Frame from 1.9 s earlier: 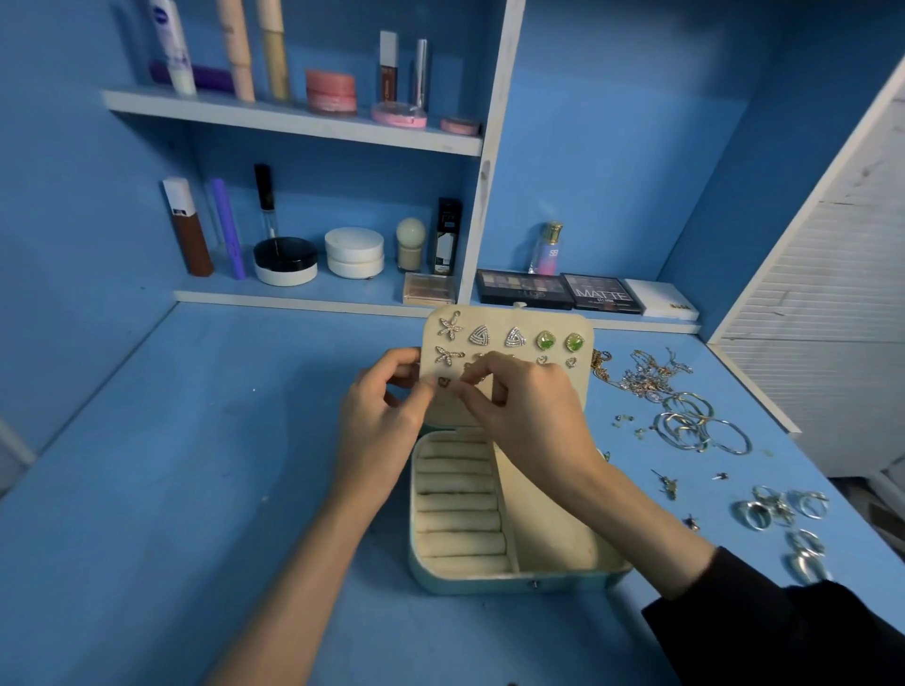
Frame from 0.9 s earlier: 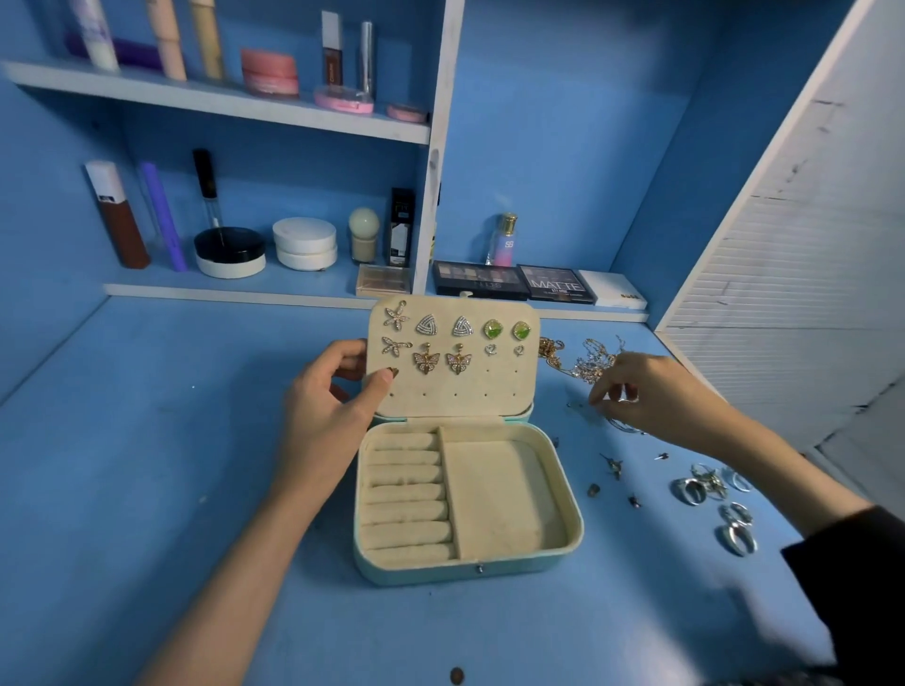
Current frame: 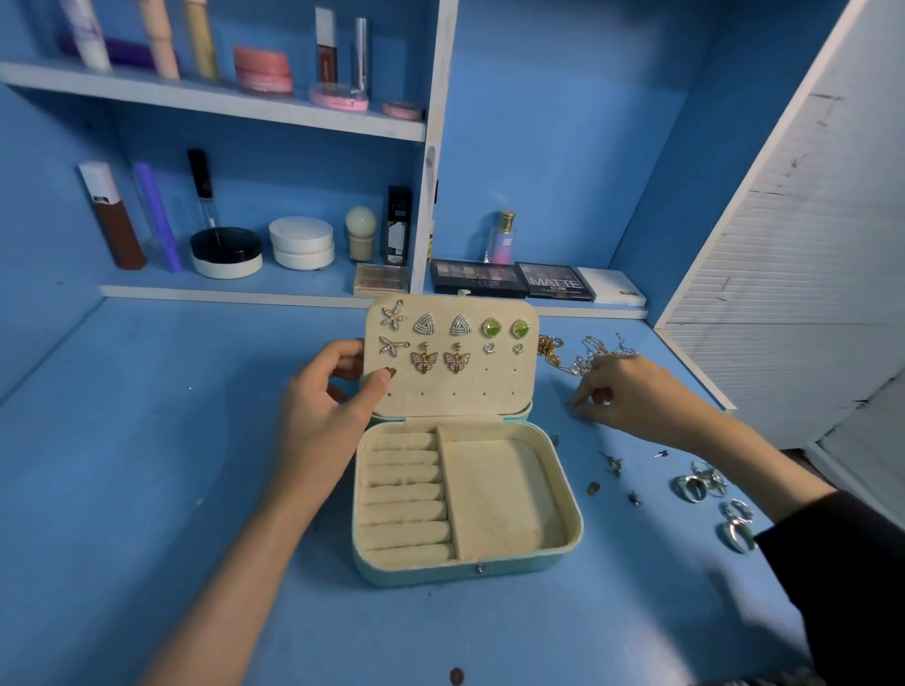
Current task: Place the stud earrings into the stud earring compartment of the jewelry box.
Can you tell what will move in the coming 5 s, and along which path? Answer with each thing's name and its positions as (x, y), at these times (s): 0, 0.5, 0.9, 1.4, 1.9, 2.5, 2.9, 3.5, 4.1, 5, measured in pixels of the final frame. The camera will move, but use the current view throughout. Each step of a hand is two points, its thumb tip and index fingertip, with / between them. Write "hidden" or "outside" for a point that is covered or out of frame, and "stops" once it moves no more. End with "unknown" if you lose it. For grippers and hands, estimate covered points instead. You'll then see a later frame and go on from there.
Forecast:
cream hinged earring panel of jewelry box: (451, 355) (451, 356) (450, 357) (453, 357) (467, 380) (469, 428) (470, 429) (471, 428) (469, 434) (470, 442)
left hand: (388, 369)/(385, 353) (387, 371)/(384, 351) (387, 371)/(384, 353) (392, 373)/(386, 352) (386, 396)/(374, 381) (375, 430)/(374, 420) (375, 436)/(374, 421) (377, 432)/(374, 422) (377, 432)/(372, 428) (377, 440)/(372, 434)
right hand: (572, 405)/(570, 407) (583, 417)/(598, 417) (579, 421)/(585, 423) (582, 429)/(582, 429) (583, 385)/(584, 390) (417, 391)/(408, 400) (401, 402)/(398, 415) (392, 408)/(387, 417) (395, 417)/(388, 422) (389, 420)/(396, 428)

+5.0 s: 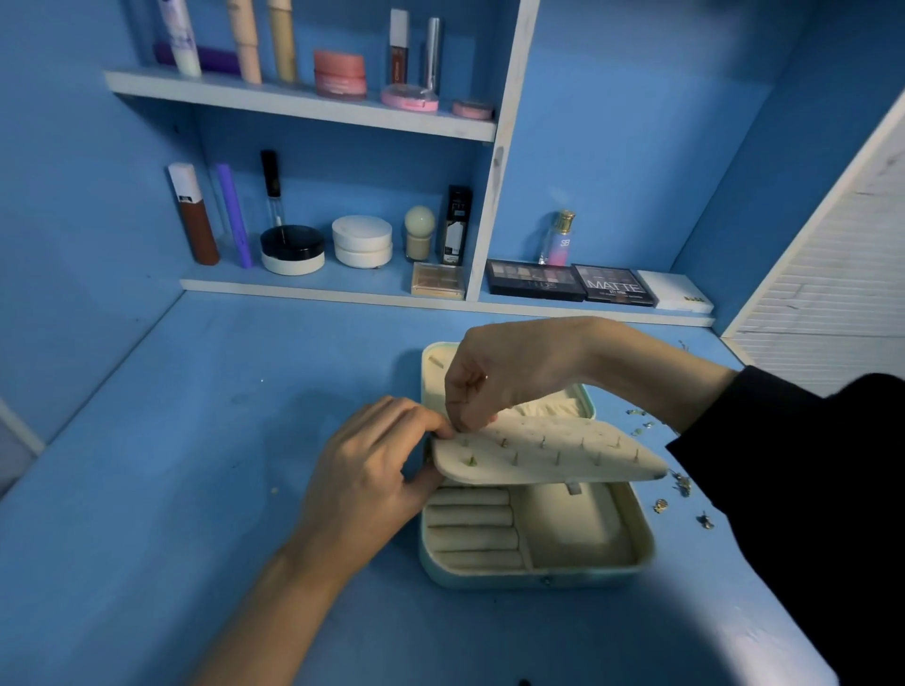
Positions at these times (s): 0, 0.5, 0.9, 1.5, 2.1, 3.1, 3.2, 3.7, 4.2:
cream hinged earring panel of jewelry box: (537, 450) (539, 422) (525, 374) (514, 361) stops
left hand: (444, 443)/(439, 436) (451, 424)/(444, 404) (451, 388)/(442, 366) (447, 386)/(444, 337) (446, 388)/(443, 334) (448, 389)/(447, 337) (449, 388)/(448, 337) (449, 389)/(457, 339) (450, 390)/(460, 341)
right hand: (456, 423)/(462, 432) (498, 345)/(483, 350) (545, 300)/(529, 305) (601, 388)/(592, 393) (699, 461)/(682, 468) (695, 463)/(681, 461) (711, 450)/(696, 450) (714, 441)/(697, 446) (688, 487)/(669, 475)

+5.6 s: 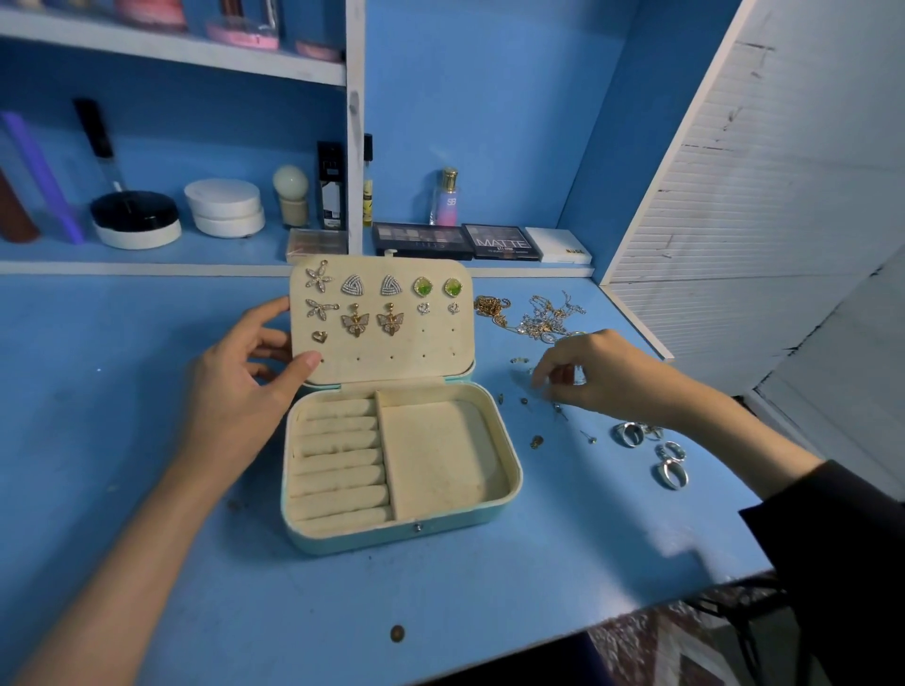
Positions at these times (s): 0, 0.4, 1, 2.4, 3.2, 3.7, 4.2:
small dark metal stud earring: (499, 397) (500, 400) (357, 357) (335, 348) (357, 341) stops
left hand: (317, 354)/(309, 298) (316, 356)/(301, 299) (321, 354)/(302, 295) (330, 351)/(329, 345) (324, 346)/(281, 328) (329, 347)/(277, 312) (359, 334)/(299, 306)
right hand: (546, 391)/(531, 389) (502, 404)/(492, 403) (361, 357)/(357, 358) (338, 351)/(334, 350) (361, 337)/(355, 349) (362, 337)/(366, 345) (369, 340)/(360, 339)

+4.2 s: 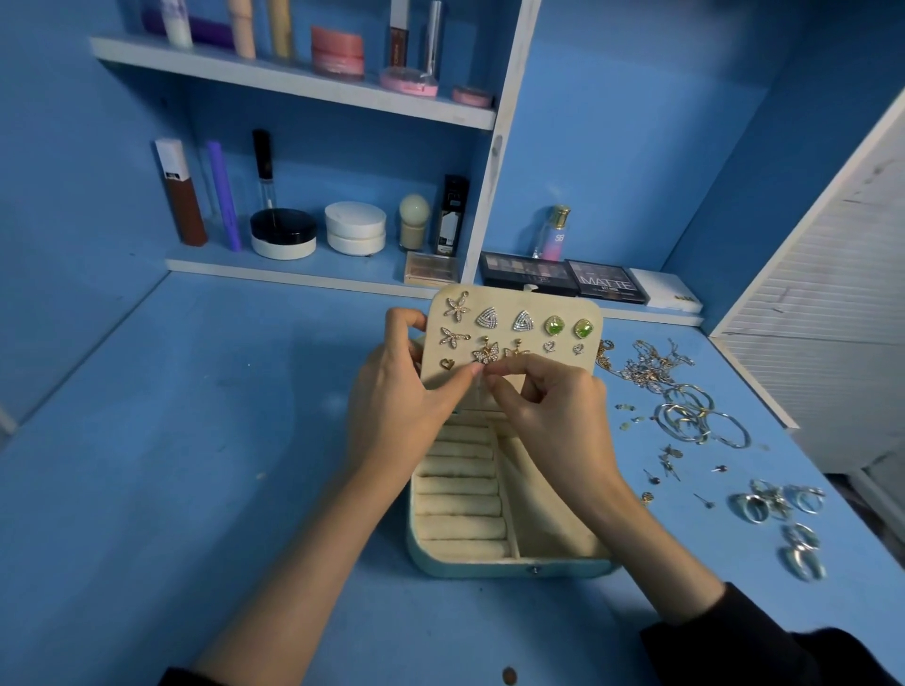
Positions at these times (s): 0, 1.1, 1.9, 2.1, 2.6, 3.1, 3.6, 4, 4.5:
cream hinged earring panel of jewelry box: (511, 349) (521, 364) (528, 429) (528, 436) stops
left hand: (484, 364)/(435, 332) (489, 373)/(443, 350) (466, 439)/(444, 398) (465, 449)/(446, 406) (457, 452)/(443, 406) (459, 452)/(443, 406) (455, 455)/(440, 404) (468, 446)/(443, 401) (471, 451)/(443, 401)
right hand: (491, 371)/(482, 369) (666, 375)/(642, 376) (640, 417)/(636, 418) (642, 414)/(640, 416) (606, 401)/(592, 405) (595, 398)/(598, 403) (566, 377)/(566, 381) (496, 408)/(491, 414) (496, 408)/(490, 414)

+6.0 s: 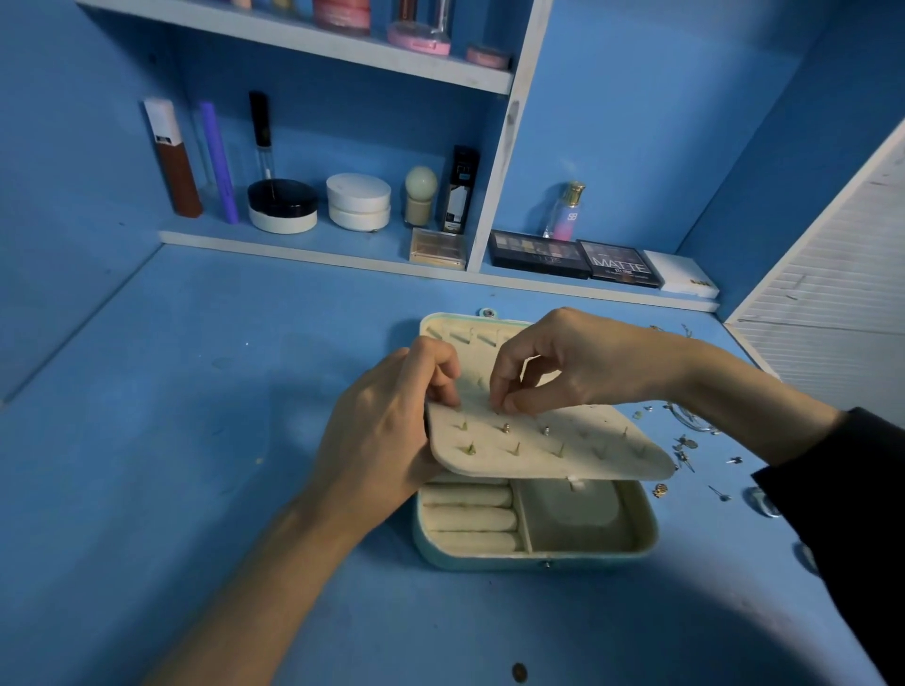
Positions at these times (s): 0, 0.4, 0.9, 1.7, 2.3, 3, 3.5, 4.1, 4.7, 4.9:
cream hinged earring panel of jewelry box: (539, 437) (540, 444) (539, 440) (531, 350) (522, 333) stops
small round gold stud earring: (660, 489) (660, 489) (660, 489) (660, 489) (660, 489) (661, 490) (625, 420) (524, 390) (518, 359) (536, 355)
left hand: (472, 444)/(452, 381) (475, 445)/(451, 377) (490, 436)/(451, 370) (499, 363)/(444, 312) (455, 350)/(443, 308) stops
right hand: (505, 406)/(492, 407) (503, 411)/(495, 413) (499, 408)/(489, 410) (589, 259)/(569, 268) (631, 409)/(623, 413) (659, 496)/(650, 488) (629, 424)/(624, 424) (524, 392)/(524, 399) (524, 356)/(522, 362) (540, 356)/(534, 367)

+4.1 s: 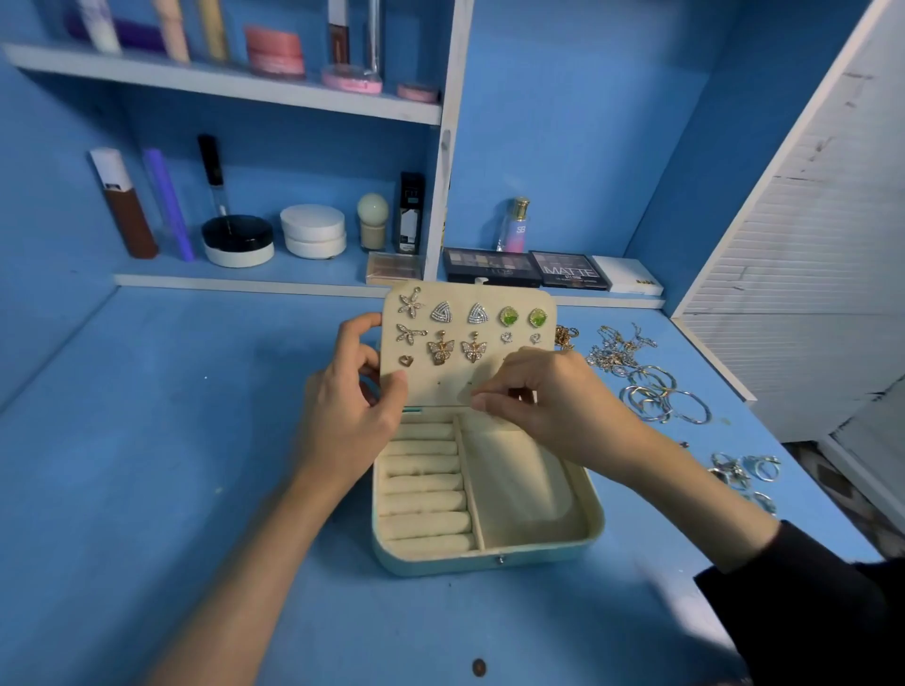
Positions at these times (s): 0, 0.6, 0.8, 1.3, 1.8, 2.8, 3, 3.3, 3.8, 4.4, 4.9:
cream hinged earring panel of jewelry box: (468, 345) (468, 344) (468, 344) (469, 344) (468, 344) (468, 350) (472, 356) (477, 376) (479, 428) (490, 434) (490, 434)
small round gold stud earring: (474, 397) (467, 368) (483, 364) (478, 368) (475, 367) hidden hidden hidden hidden hidden hidden
left hand: (405, 371)/(393, 323) (403, 371)/(393, 321) (403, 371)/(391, 322) (404, 370)/(391, 324) (405, 370)/(393, 322) (455, 387)/(480, 378) (445, 387)/(474, 376) (445, 391)/(465, 384) (453, 419)/(466, 391) (456, 454)/(466, 404) (457, 455)/(467, 403)
right hand: (473, 399)/(475, 406) (472, 366)/(470, 371) (487, 364)/(481, 375) (487, 369)/(476, 380) (477, 360)/(485, 372) (517, 323)/(499, 297) (524, 336)/(503, 309) (542, 369)/(517, 336) (560, 442)/(517, 442) (618, 378)/(607, 377) (590, 405)/(582, 398)

